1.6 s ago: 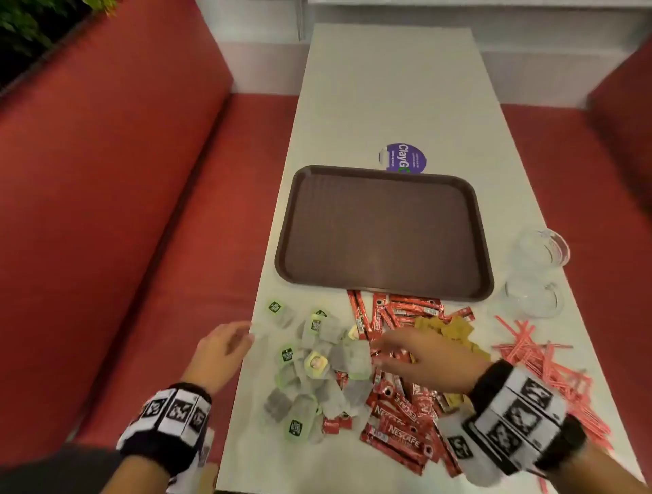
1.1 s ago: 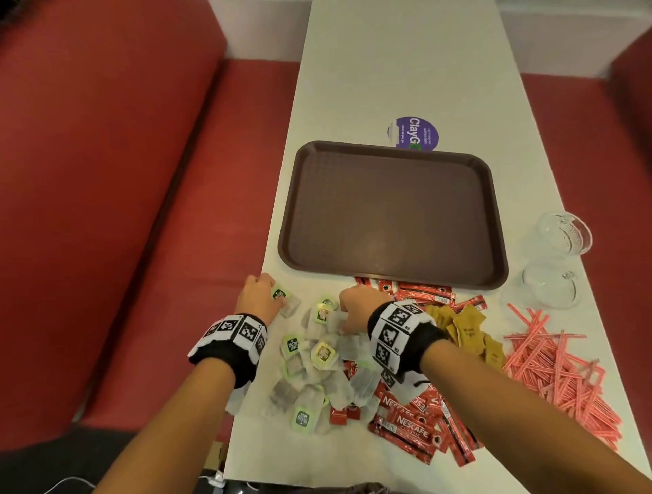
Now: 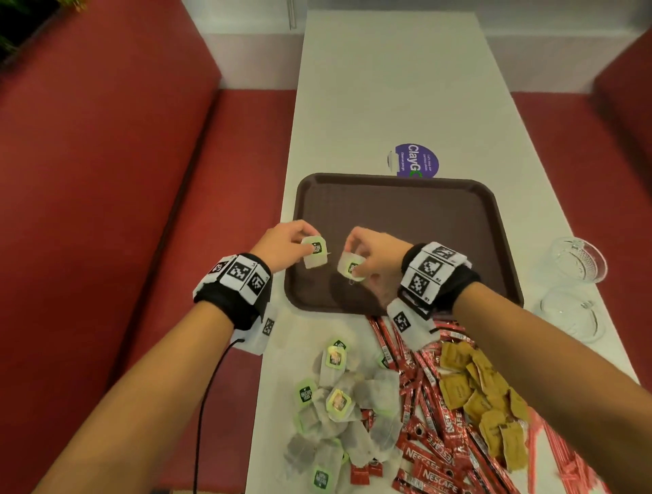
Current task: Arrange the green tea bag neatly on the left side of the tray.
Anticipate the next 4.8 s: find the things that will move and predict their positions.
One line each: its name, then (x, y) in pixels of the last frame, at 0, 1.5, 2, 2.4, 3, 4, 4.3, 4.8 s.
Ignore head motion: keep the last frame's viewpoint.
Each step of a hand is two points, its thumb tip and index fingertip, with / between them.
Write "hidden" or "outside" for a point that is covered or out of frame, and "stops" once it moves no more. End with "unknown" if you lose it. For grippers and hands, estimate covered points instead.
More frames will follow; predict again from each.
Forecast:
green tea bag: (315, 252) (315, 184) (316, 182) stops
green tea bag: (351, 267) (333, 182) stops
green tea bag: (333, 365) (333, 365) (333, 365) (333, 365) (331, 357) (309, 225) (313, 197) (314, 193)
green tea bag: hidden hidden hidden hidden (345, 345) (348, 244) (336, 208) (333, 193)
left hand: (313, 246)/(321, 240) (308, 165)/(313, 162) (308, 166)/(311, 163) (326, 269)/(324, 270) (335, 364)/(330, 344) (300, 217)/(305, 212) (306, 188)/(310, 183) (308, 177)/(313, 173)
right hand: (354, 273)/(346, 255) (340, 168)/(335, 169) (342, 169)/(337, 162) (324, 262)/(321, 256) (343, 366)/(332, 329) (355, 242)/(343, 240) (345, 200)/(338, 199) (337, 181)/(333, 175)

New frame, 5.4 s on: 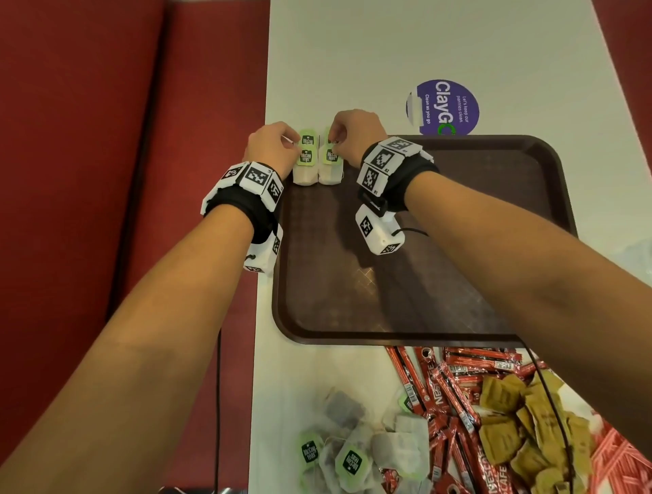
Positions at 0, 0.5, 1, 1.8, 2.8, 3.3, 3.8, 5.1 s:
green tea bag: hidden hidden (319, 422) (303, 361) (301, 212) (303, 182) (303, 181) (304, 173)
green tea bag: (343, 407) (343, 407) (338, 404) (336, 357) (335, 220) (331, 183) stops
left hand: (293, 143)/(297, 137) (323, 272)/(321, 271) (313, 454)/(316, 412) (301, 347)/(309, 352) (296, 198)/(307, 188) (297, 164)/(299, 153) (296, 163)/(296, 155) (335, 478)/(335, 426)
right hand: (343, 141)/(332, 135) (330, 269)/(324, 255) (346, 425)/(321, 383) (339, 367)/(348, 350) (336, 210)/(338, 210) (335, 168)/(337, 162) (336, 170)/(340, 165) (356, 465)/(346, 430)

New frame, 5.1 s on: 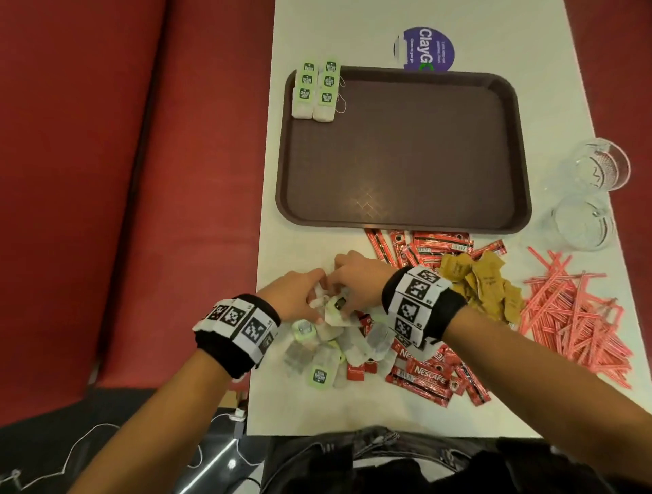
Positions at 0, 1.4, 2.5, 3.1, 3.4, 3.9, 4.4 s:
green tea bag: (318, 300) (299, 128) (301, 114) stops
green tea bag: (338, 310) (325, 136) (323, 121) (324, 115) stops
green tea bag: hidden (320, 302) (320, 302) (320, 302) (323, 296) (303, 259) (294, 161)
green tea bag: hidden hidden hidden hidden (340, 297) (326, 260) (331, 160)
left hand: (322, 323)/(323, 292) (304, 120)/(315, 112) (302, 95)/(308, 85) (320, 292)/(314, 275) (327, 315)/(324, 285) (298, 255)/(311, 252) (292, 149)/(308, 149)
right hand: (339, 313)/(332, 293) (330, 123)/(331, 117) (336, 103)/(336, 99) (332, 276)/(335, 261) (329, 278)/(342, 269) (332, 264)/(340, 260) (338, 162)/(340, 159)

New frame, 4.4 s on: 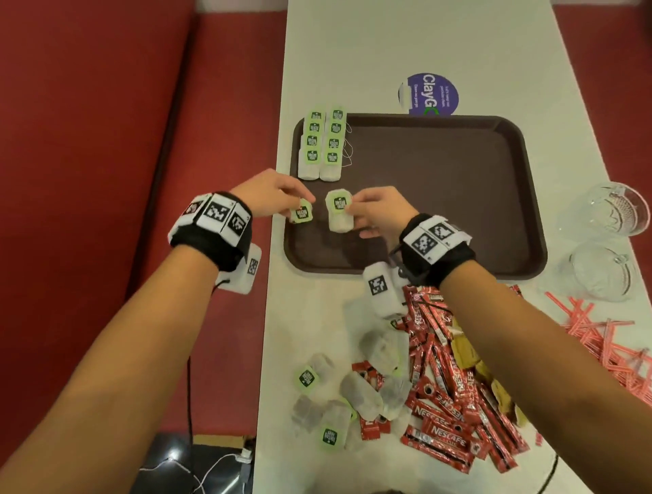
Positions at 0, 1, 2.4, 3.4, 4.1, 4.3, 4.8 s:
green tea bag: (302, 211) (308, 179) (309, 173) stops
green tea bag: (339, 210) (330, 180) (330, 171) stops
green tea bag: (313, 373) (313, 373) (315, 366) (302, 212) (306, 191) (306, 194) (307, 189)
green tea bag: (379, 349) (379, 349) (374, 352) (342, 228) (328, 193) stops
left hand: (300, 199)/(316, 198) (311, 159)/(314, 148) (325, 368)/(319, 352) (301, 212)/(314, 200) (304, 176)/(313, 168) (304, 181)/(313, 170) (327, 229)/(331, 223)
right hand: (346, 210)/(348, 210) (337, 172)/(341, 175) (380, 370)/(368, 349) (344, 223)/(340, 225) (334, 173)/(330, 174) (333, 174)/(330, 174) (350, 218)/(349, 211)

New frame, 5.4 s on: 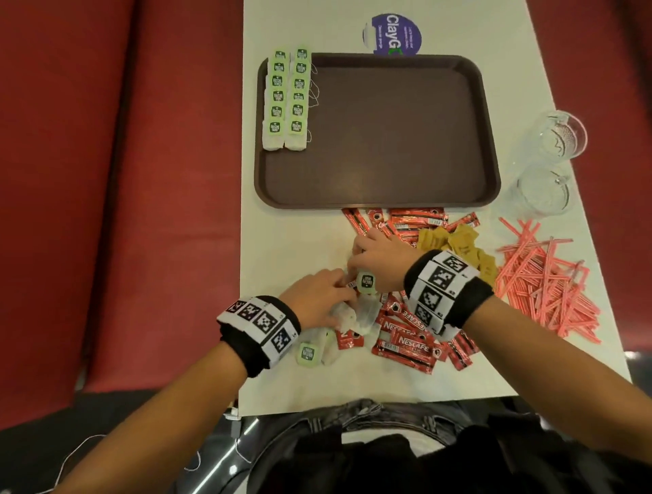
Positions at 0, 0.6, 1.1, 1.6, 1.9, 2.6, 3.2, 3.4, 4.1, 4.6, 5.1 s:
green tea bag: (344, 315) (306, 246) (274, 166) (276, 154) (275, 153) (274, 152) (274, 145) stops
green tea bag: (366, 279) (371, 243) (309, 174) (299, 154) (298, 154) (298, 152) (298, 143) stops
green tea bag: (285, 335) (285, 335) (285, 335) (285, 335) (285, 335) (285, 335) (286, 330) (285, 314) (282, 253) (273, 209) (265, 193)
green tea bag: hidden (358, 292) (358, 292) (358, 292) (358, 292) (358, 292) (355, 288) (360, 291) (348, 244) (313, 202) (311, 193)
pair of red Nescafe sachets: hidden (347, 315) (347, 315) (347, 315) (347, 315) (347, 315) (347, 315) (346, 315) (331, 304) stops
left hand: (344, 322)/(356, 300) (325, 231)/(310, 235) (268, 154)/(266, 136) (270, 132)/(275, 126) (269, 130)/(272, 126) (266, 124)/(269, 122) (299, 334)/(301, 308) (300, 325)/(299, 313) (285, 255)/(286, 249) (271, 216)/(263, 209) (265, 191)/(271, 170)
right hand: (372, 278)/(346, 273) (360, 246)/(369, 240) (302, 169)/(311, 165) (299, 135)/(298, 132) (297, 137)/(296, 129) (297, 136)/(304, 116) (352, 294)/(338, 279) (353, 283)/(344, 280) (354, 237)/(340, 237) (321, 193)/(320, 195) (315, 188)/(312, 185)

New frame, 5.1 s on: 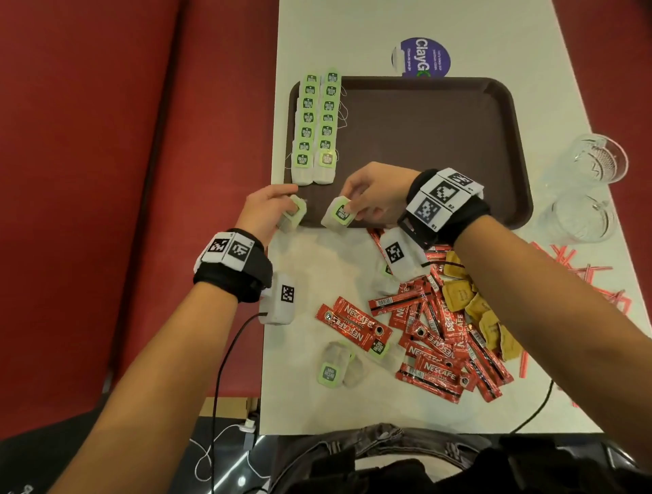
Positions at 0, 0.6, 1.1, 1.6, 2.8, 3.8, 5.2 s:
green tea bag: (293, 212) (299, 179) (306, 182) (302, 183) (301, 176) stops
green tea bag: (339, 213) (323, 179) (331, 181) (325, 181) stops
green tea bag: (333, 365) (333, 365) (333, 365) (333, 365) (332, 365) (300, 202) (303, 194)
green tea bag: (385, 277) (385, 277) (385, 277) (385, 277) (386, 274) (338, 211) (325, 195)
left hand: (293, 210)/(300, 189) (299, 162)/(301, 158) (305, 162)/(304, 159) (300, 161)/(301, 158) (342, 363)/(342, 339) (295, 200)/(297, 187) (294, 175)/(293, 170)
right hand: (344, 208)/(340, 206) (325, 169)/(325, 158) (333, 167)/(330, 160) (327, 167)/(326, 159) (381, 288)/(385, 256) (343, 205)/(336, 205) (331, 181)/(341, 175)

